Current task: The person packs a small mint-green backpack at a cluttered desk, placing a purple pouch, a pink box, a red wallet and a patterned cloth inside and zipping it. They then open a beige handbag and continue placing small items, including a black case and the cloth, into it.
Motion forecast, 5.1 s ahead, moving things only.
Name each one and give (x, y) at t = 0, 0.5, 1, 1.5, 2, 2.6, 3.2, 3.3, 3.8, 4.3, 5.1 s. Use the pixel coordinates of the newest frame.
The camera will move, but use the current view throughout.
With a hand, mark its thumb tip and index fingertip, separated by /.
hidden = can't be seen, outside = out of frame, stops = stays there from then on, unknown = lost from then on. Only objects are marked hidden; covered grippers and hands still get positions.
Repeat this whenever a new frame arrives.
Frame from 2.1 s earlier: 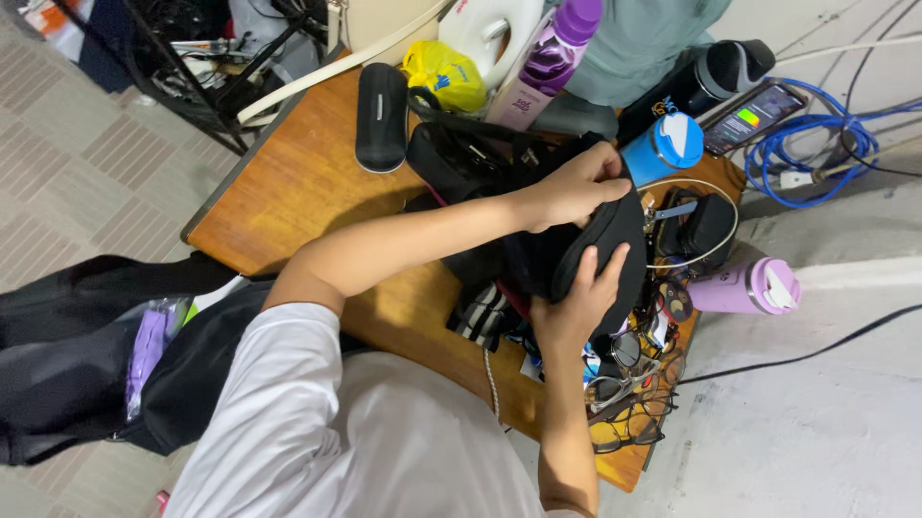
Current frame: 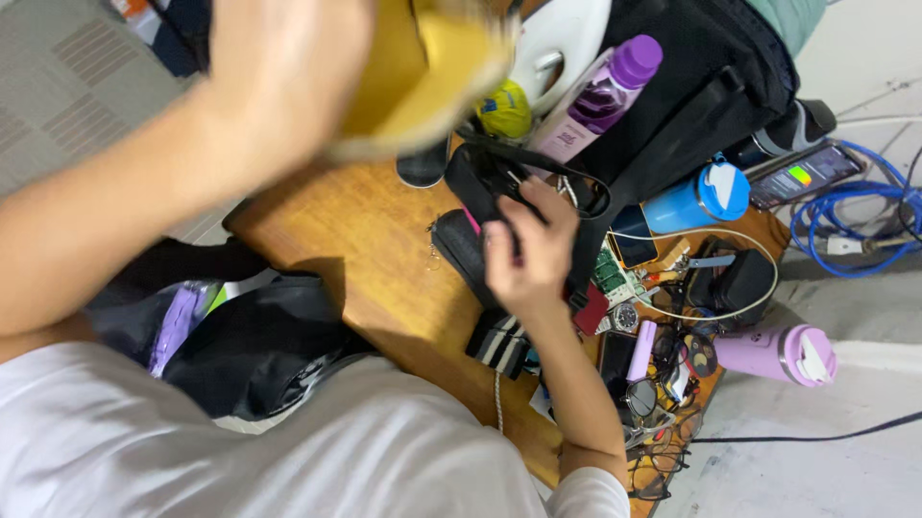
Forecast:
beige handbag with yellow lining: (411, 72) (374, 226) (371, 221) (378, 228) stops
red wallet: (591, 309) (591, 309) (591, 309) (591, 309) (565, 283) (599, 328) (643, 371) (659, 390) (549, 299) (508, 331) (454, 253)
blue patterned cloth: (569, 383) (569, 383) (569, 383) (569, 383) (569, 383) (569, 383) (569, 383) (569, 383) (554, 358) (580, 291) (556, 330)
left hand: (331, 36)/(327, 23) (319, 210)/(331, 184) (323, 206)/(357, 172) (376, 227)/(383, 189) (489, 316)/(503, 309) (635, 311)/(617, 336) (677, 279)/(626, 276) (687, 337)/(675, 284) (547, 267)/(579, 283) (521, 292)/(551, 299) (432, 258)/(461, 224)
right hand: (492, 225)/(506, 206) (432, 271)/(417, 265) (439, 261)/(418, 251) (448, 312)/(422, 286) (573, 315)/(595, 274) (583, 356)/(604, 356) (643, 396)/(664, 410) (638, 394)/(657, 415) (535, 376)/(561, 364) (539, 321)/(574, 302) (553, 336)/(570, 326)

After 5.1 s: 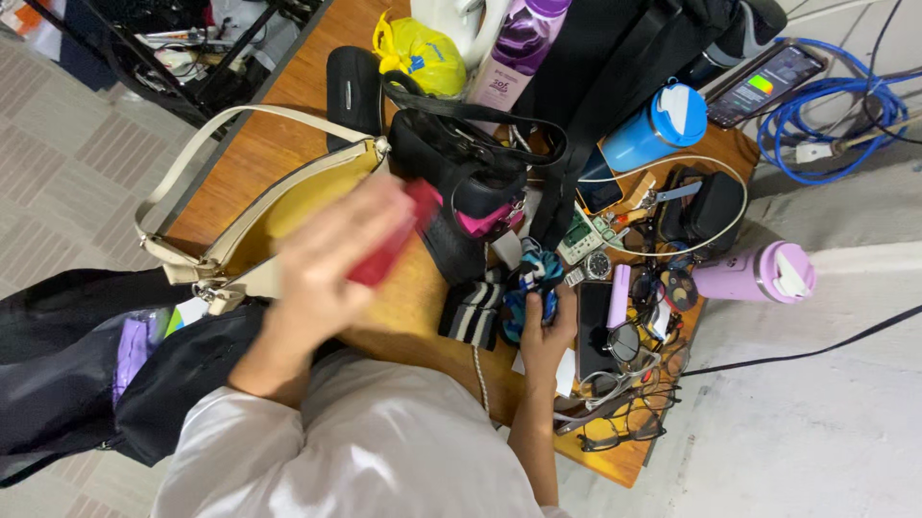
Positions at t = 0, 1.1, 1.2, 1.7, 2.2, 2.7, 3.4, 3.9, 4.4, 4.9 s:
beige handbag with yellow lining: (288, 223) (323, 251) (314, 247) (300, 248) stops
red wallet: (395, 233) (393, 249) hidden hidden hidden hidden (348, 254) stops
blue patterned cloth: (533, 288) (536, 293) (540, 296) (534, 311) (534, 311) (534, 311) (534, 311) (553, 319) (560, 256) (537, 265)
black zippered wallet: (713, 209) (713, 209) (713, 209) (713, 209) (706, 207) (719, 198) (561, 277) (520, 255) (512, 289) (518, 279)
left hand: (384, 241)/(402, 200) (406, 274)/(391, 229) (396, 247)/(385, 209) (387, 256)/(377, 219) (468, 304)/(472, 284) (497, 304)/(501, 292) (551, 241)/(585, 260) (503, 217)/(540, 222) (519, 252)/(547, 275) (511, 250)/(549, 277)
right hand: (535, 293)/(551, 280) (541, 299)/(561, 286) (544, 300)/(566, 288) (603, 279)/(609, 276) (723, 203)/(749, 186) (691, 207)/(758, 183) (555, 284)/(610, 254) (553, 324)/(563, 323) (522, 288)/(528, 285) (503, 305)/(504, 307)

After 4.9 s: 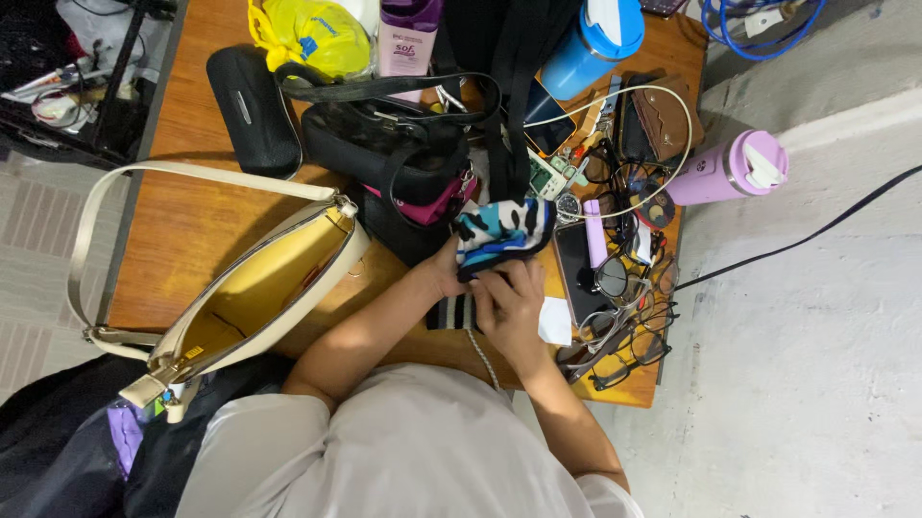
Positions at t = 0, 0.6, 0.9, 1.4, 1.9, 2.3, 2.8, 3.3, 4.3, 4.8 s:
blue patterned cloth: (504, 233) (546, 252) (535, 247) stops
black zippered wallet: (494, 244) (499, 232) (502, 240) (497, 245) (503, 262) (503, 262) (501, 274) (497, 271) (490, 287) (489, 290)
left hand: (482, 209)/(528, 224) (483, 193)/(521, 190) (491, 199)/(514, 217) (503, 212)/(502, 200) (514, 227)/(528, 224) (516, 247)/(532, 222) (506, 242)/(533, 214) (498, 239)/(527, 213) (484, 279)/(528, 228) (480, 273)/(527, 225)
right hand: (488, 269)/(490, 272) (577, 265)/(584, 264) (496, 290)/(512, 286) (490, 292)/(486, 286) (522, 264)/(534, 267) (548, 236)/(570, 217) (524, 280)/(512, 262) (519, 285)/(513, 265) (508, 297)/(501, 271) (506, 303)/(495, 288)

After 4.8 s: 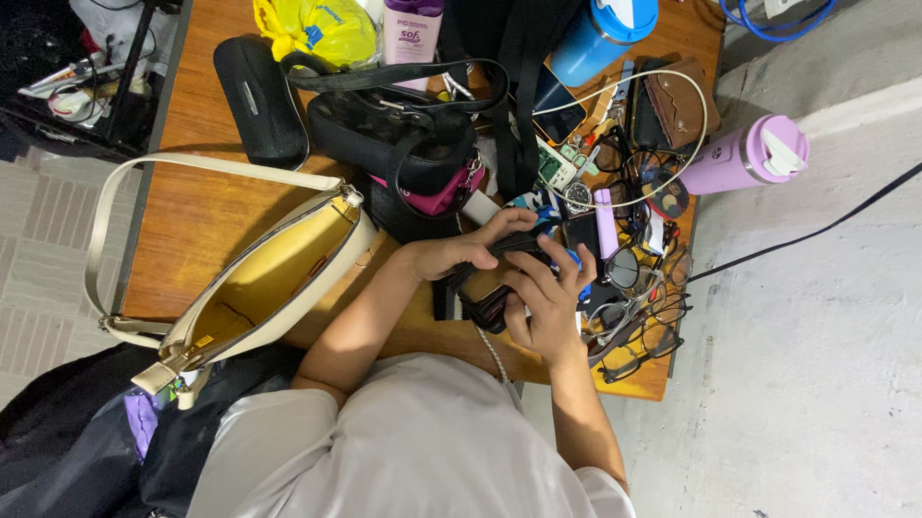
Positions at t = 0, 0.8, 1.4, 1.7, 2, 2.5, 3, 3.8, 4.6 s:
blue patterned cloth: (547, 233) (547, 233) (547, 233) (547, 233) (547, 233) (547, 233) (547, 233) (611, 266) (564, 264)
black zippered wallet: (497, 281) (493, 283) (497, 265) (499, 268) (498, 267) (498, 245) (508, 229) (498, 224) (504, 212)
left hand: (488, 265)/(536, 215) (490, 260)/(538, 220) (496, 277)/(532, 201) (512, 276)/(537, 211) (520, 242)/(538, 224) (519, 232)/(519, 192) (498, 207)/(517, 205) (454, 180)/(513, 201) (478, 171)/(540, 198)
right hand: (515, 294)/(503, 279) (504, 294)/(492, 272) (527, 278)/(525, 255) (552, 247)/(542, 236) (550, 251)/(549, 241) (535, 279)/(547, 279) (509, 298)/(510, 300) (644, 276)/(646, 246) (494, 285)/(499, 272)

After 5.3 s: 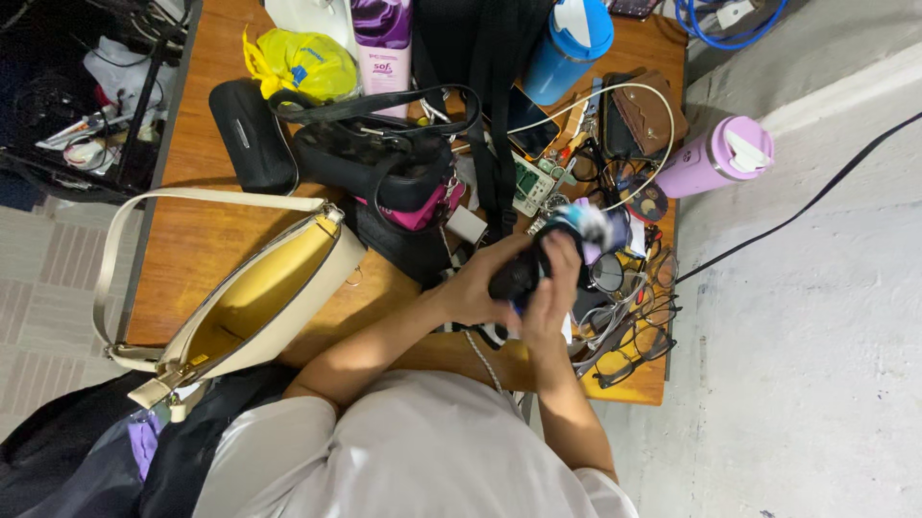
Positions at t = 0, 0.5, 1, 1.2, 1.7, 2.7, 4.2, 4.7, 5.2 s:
blue patterned cloth: (579, 237) (541, 245) (548, 233) (585, 252) (508, 304) (510, 264) (488, 308) (538, 249) (526, 257)
black zippered wallet: (521, 270) (515, 277) (508, 236) (523, 255) (505, 248) (498, 244) (496, 246) (487, 252) (489, 238)
left hand: (522, 332)/(536, 241) (516, 343)/(539, 248) (506, 246)/(514, 209) (518, 290)/(528, 239) (507, 252)/(506, 225) (487, 233)/(514, 215) (487, 233)/(490, 200) (475, 226)/(495, 227) (466, 221)/(498, 230)
right hand: (547, 281)/(545, 246) (547, 284)/(539, 268) (501, 292)/(519, 248) (539, 280)/(556, 232) (549, 247)/(538, 223) (514, 266)/(520, 222) (520, 261)/(516, 240) (486, 300)/(494, 264) (477, 296)/(488, 268)

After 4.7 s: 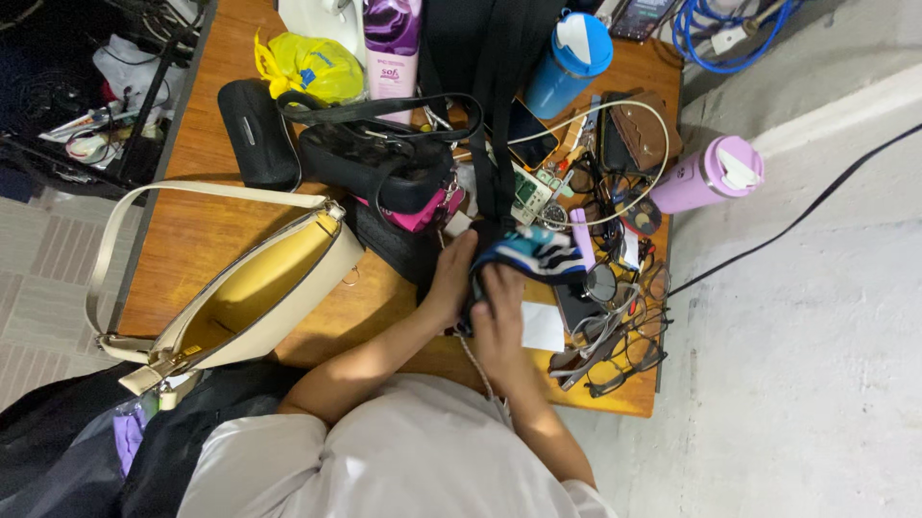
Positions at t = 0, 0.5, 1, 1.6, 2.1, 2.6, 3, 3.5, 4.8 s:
blue patterned cloth: (533, 255) (521, 263) (535, 248) (487, 292) (505, 293) stops
black zippered wallet: (483, 259) (484, 246) (479, 265) (473, 239) (291, 261) (296, 244) (292, 242) (282, 252) (282, 252)
brown leather wallet: (644, 131) (644, 131) (644, 131) (644, 131) (644, 131) (644, 131) (638, 119) (648, 122) (549, 199)
white cable: (667, 140) (667, 140) (667, 140) (667, 140) (667, 140) (667, 140) (667, 140) (667, 140) (565, 232)
left hand: (472, 233)/(491, 235) (463, 228)/(494, 238) (468, 227)/(476, 221) (464, 270)/(445, 231) (298, 265)/(275, 240) (300, 264)/(277, 235) (321, 267)/(294, 239) (352, 294)/(343, 288) (525, 209)/(514, 182)
right hand: (480, 306)/(489, 271) (471, 303)/(483, 275) (500, 293)/(500, 261) (529, 280)/(516, 266) (511, 263)/(515, 255) (607, 143)/(600, 138) (659, 127)/(671, 113) (632, 137)/(654, 97) (529, 241)/(576, 183)

